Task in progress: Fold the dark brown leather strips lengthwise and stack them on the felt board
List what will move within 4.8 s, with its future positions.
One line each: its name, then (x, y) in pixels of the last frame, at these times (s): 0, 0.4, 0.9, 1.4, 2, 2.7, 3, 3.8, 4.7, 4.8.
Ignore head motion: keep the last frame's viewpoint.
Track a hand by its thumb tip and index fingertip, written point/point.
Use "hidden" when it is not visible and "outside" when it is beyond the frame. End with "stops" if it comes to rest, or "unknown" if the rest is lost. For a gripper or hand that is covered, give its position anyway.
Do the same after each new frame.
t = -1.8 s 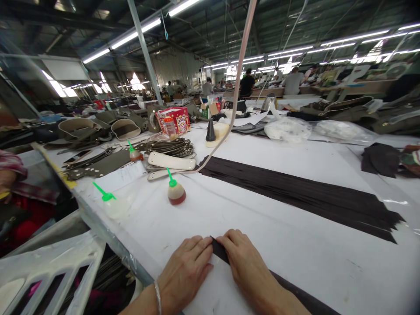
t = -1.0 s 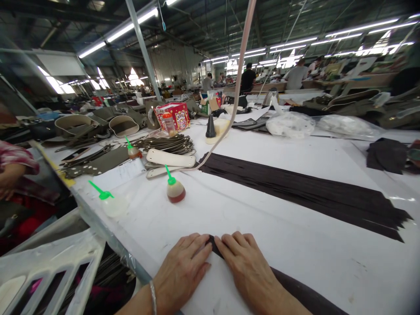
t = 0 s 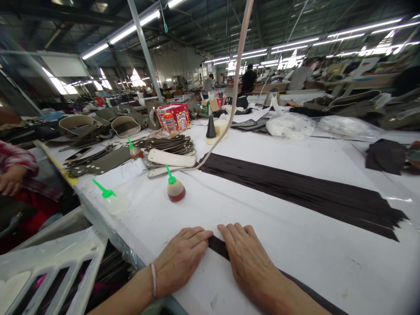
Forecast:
dark brown leather strip: (289, 278) (301, 286) (239, 261) (259, 274) (285, 291) outside outside outside outside outside
left hand: (200, 250)/(211, 247) (203, 243)/(218, 238) (208, 251)/(227, 245) (216, 248)/(237, 246) (240, 282)/(263, 267) (245, 267)/(261, 252) (249, 285)/(268, 267) (292, 313)/(312, 294) outside outside
right hand: (235, 249)/(218, 233) (237, 253)/(226, 252) (247, 262)/(236, 258) (277, 276)/(260, 277) (304, 299)/(290, 297) (279, 281)/(271, 280) (294, 293)/(282, 289) outside outside outside

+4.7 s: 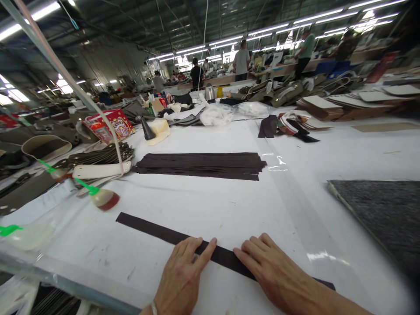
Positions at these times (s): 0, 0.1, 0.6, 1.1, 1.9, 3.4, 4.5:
dark brown leather strip: (223, 256) (223, 257) (226, 254) (221, 253) (216, 251) (218, 252) (211, 252)
left hand: (192, 259)/(215, 241) (193, 259)/(213, 242) (218, 277)/(231, 261) (215, 274)/(231, 262) (196, 250)/(211, 240) (198, 257)/(228, 247) (222, 263)/(245, 258)
right hand: (252, 262)/(237, 259) (249, 259)/(237, 258) (246, 254)/(239, 256) (238, 247)/(233, 244) (232, 248)/(224, 248) (278, 274)/(260, 266) (335, 303)/(305, 281)

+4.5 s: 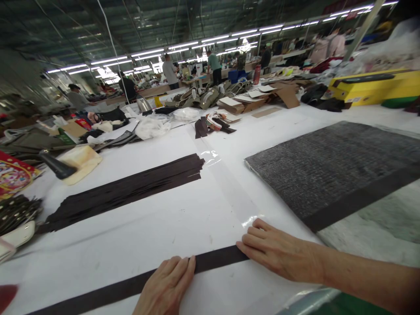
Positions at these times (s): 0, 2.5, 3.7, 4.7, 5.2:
dark brown leather strip: (157, 278) (147, 185) hidden hidden hidden
dark brown leather strip: (371, 197) (371, 197) (371, 197) (394, 190) outside
left hand: (176, 279)/(196, 259) (67, 207)/(65, 210) (192, 208)/(197, 199) (296, 227)/(323, 222) (289, 227)/(317, 223)
right hand: (255, 253)/(238, 248) (202, 170)/(203, 172) (334, 229)/(318, 219) (375, 225)/(359, 229) unknown

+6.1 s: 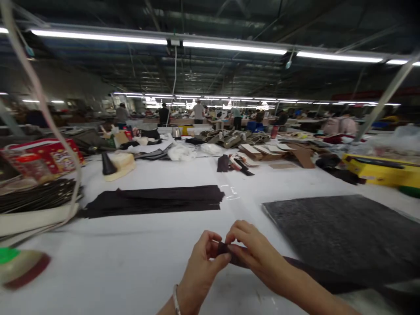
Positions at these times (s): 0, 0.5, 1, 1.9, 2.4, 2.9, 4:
dark brown leather strip: (315, 274) (196, 286) (164, 285) (156, 286) (154, 285) (152, 283) (164, 278)
left hand: (229, 252)/(221, 242) (124, 293)/(127, 274) outside/(111, 295) outside/(103, 298) outside/(100, 300) outside/(99, 297) outside/(100, 302)
right hand: (231, 244)/(229, 249) (142, 290)/(138, 291) (123, 287)/(113, 291) (122, 286)/(106, 291) (122, 290)/(103, 294) (120, 296)/(100, 291) (131, 285)/(118, 294)

